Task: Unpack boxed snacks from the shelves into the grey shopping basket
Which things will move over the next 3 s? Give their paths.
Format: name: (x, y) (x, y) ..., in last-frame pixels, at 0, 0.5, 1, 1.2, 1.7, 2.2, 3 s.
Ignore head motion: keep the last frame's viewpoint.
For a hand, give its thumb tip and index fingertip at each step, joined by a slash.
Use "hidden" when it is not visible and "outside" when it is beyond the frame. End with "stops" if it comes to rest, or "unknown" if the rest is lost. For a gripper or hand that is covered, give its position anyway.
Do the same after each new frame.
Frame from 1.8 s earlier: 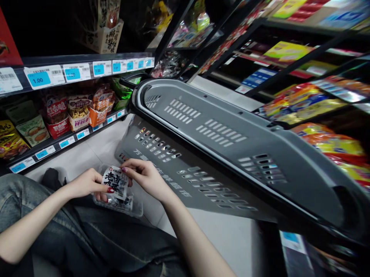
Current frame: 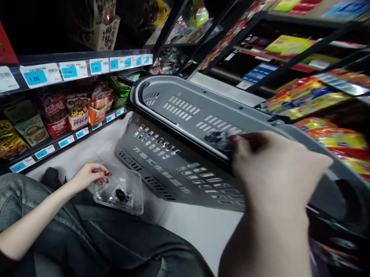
small white snack packet with black lettering: (121, 197) (116, 196) (117, 191) (115, 188) (117, 201) (117, 180) (116, 190)
left hand: (110, 174)/(109, 175) (108, 171)/(108, 173) (107, 175)/(107, 173) (109, 187)/(107, 180) (114, 204)/(114, 190) (115, 180)/(109, 184) (113, 198)/(111, 202)

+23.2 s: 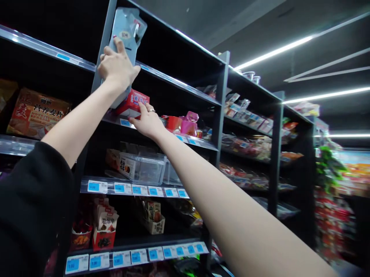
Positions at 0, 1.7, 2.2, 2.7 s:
red snack box: (132, 104) hidden (139, 118) hidden
light blue seaweed roll box: (124, 54) (122, 151) outside outside
right hand: (129, 118)/(140, 102) (190, 182)/(151, 163) outside outside

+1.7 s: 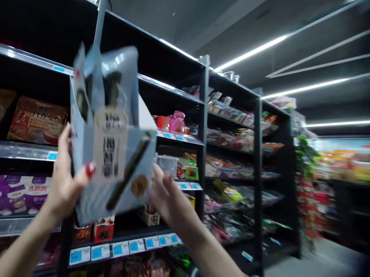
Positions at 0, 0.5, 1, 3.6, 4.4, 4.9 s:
light blue seaweed roll box: (113, 150) outside outside outside outside outside
right hand: (162, 170)/(138, 159) outside outside outside outside outside

